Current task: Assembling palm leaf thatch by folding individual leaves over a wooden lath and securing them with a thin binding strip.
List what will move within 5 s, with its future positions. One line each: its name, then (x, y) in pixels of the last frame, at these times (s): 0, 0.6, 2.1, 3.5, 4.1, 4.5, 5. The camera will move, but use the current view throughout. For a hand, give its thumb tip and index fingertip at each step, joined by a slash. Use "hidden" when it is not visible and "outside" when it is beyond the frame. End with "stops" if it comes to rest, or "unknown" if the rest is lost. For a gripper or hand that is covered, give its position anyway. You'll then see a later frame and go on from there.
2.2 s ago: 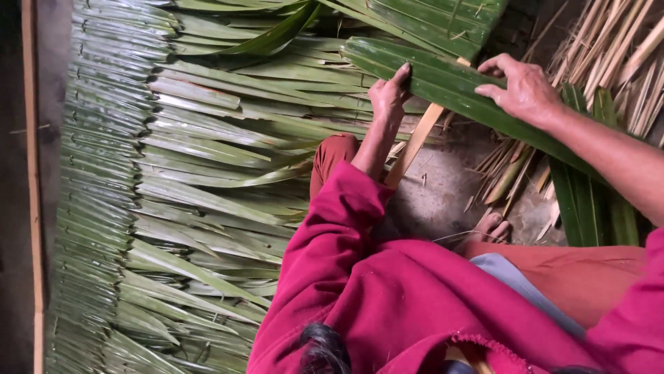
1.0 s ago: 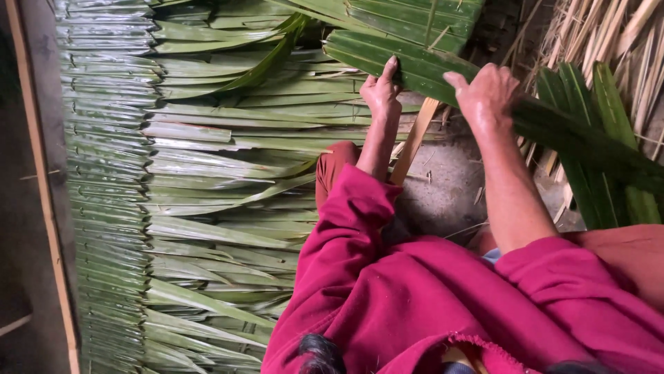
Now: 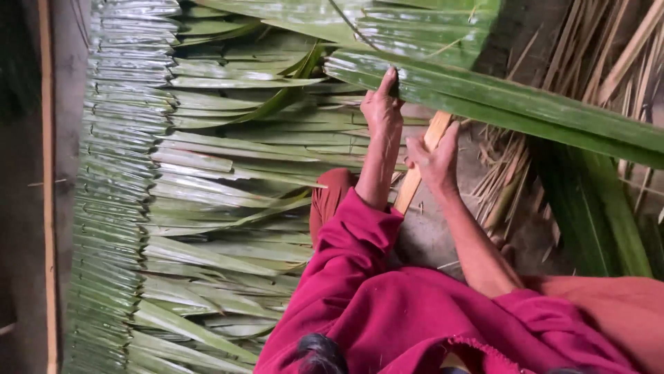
long green palm leaf: (467, 95) (457, 97) (444, 94) (431, 94) (426, 93) (408, 85) (405, 87)
thatch panel on wooden lath: (436, 29) (421, 45) stops
left hand: (393, 73)/(378, 96) (395, 78)/(389, 87) (426, 87)/(416, 106) (421, 89)/(418, 105) (423, 92)/(420, 103) (424, 90)/(416, 104) (430, 92)/(414, 139)
right hand: (408, 138)/(432, 136) (474, 88)/(488, 90) (460, 96)/(480, 95) (439, 87)/(468, 98) (432, 89)/(454, 111) (432, 85)/(455, 100) (437, 83)/(442, 90)

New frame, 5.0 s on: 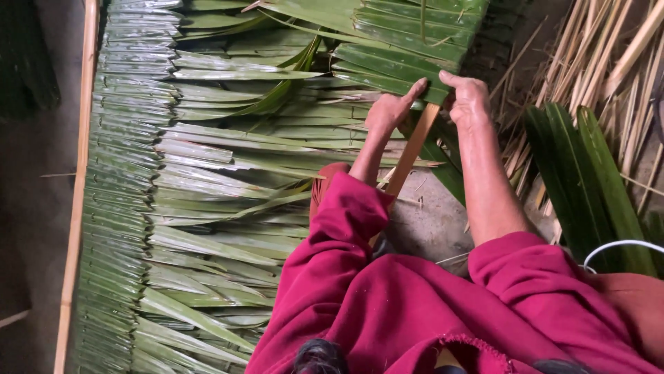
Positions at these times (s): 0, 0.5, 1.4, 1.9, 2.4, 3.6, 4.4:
long green palm leaf: (405, 73) (402, 61) (391, 68) (387, 74) (386, 84) (391, 71) (391, 67)
left hand: (428, 77)/(412, 126) (403, 60)/(385, 68) (390, 60)/(388, 62) (386, 61)/(382, 62) (380, 69)/(380, 73) (385, 55)/(386, 61) (386, 49)/(389, 67)
right hand: (439, 69)/(444, 76) (445, 67)/(452, 72) (440, 73)/(466, 87) (436, 75)/(461, 88) (451, 84)/(455, 76) (457, 43)/(471, 55) (444, 51)/(449, 46)

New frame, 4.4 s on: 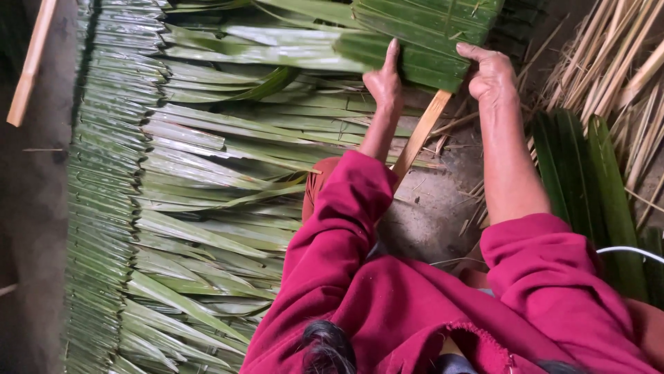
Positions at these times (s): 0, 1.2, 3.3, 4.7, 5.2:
long green palm leaf: (399, 60) (396, 55) (409, 45) (399, 43) (398, 45)
thatch panel on wooden lath: (432, 21) (429, 17) outside outside (439, 2)
thin binding strip: (449, 17) (449, 17) hidden (417, 189) (410, 186)
left hand: (396, 42)/(398, 60) (438, 59)/(429, 59) (455, 40)/(450, 50) (451, 44)/(444, 41) (443, 76)/(447, 41)

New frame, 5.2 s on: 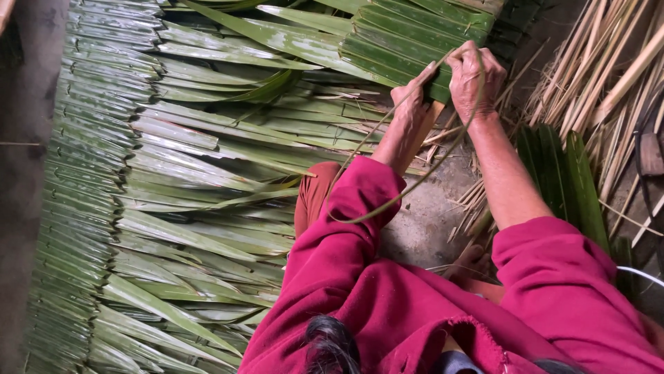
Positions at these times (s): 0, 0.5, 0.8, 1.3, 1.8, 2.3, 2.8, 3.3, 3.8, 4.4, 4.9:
long green palm leaf: (386, 65) (390, 62) (386, 58) (386, 58) (384, 57) (382, 56) (384, 59) (384, 62) (382, 58) (385, 54) (385, 47)
thatch panel on wooden lath: (425, 29) (431, 23) (430, 18) (428, 20) (426, 18) (423, 18) (425, 21) (424, 23) (421, 20) (425, 16) (426, 10)
thin binding strip: (394, 202) (350, 183) (377, 154) (379, 112) (386, 86) (388, 102) (390, 123) (398, 129) (407, 126) (429, 36) (460, 13)
left hand: (427, 97)/(432, 66) (424, 92)/(431, 67) (424, 65)/(432, 60) (438, 59)/(432, 58) (437, 53)/(432, 55) (434, 54)/(430, 57) (433, 56)/(427, 67) (431, 64)/(422, 65) (428, 75)/(428, 69) (429, 65)/(424, 59) (429, 75)/(429, 58)
right hand: (449, 53)/(456, 59) (449, 56)/(457, 60) (474, 77)/(476, 58) (441, 99)/(439, 89) (459, 89)/(455, 80) (449, 75)/(443, 84) (451, 77)/(452, 70) (464, 79)/(473, 69) (449, 71)/(446, 70) (427, 93)/(426, 95) (442, 94)/(454, 89)

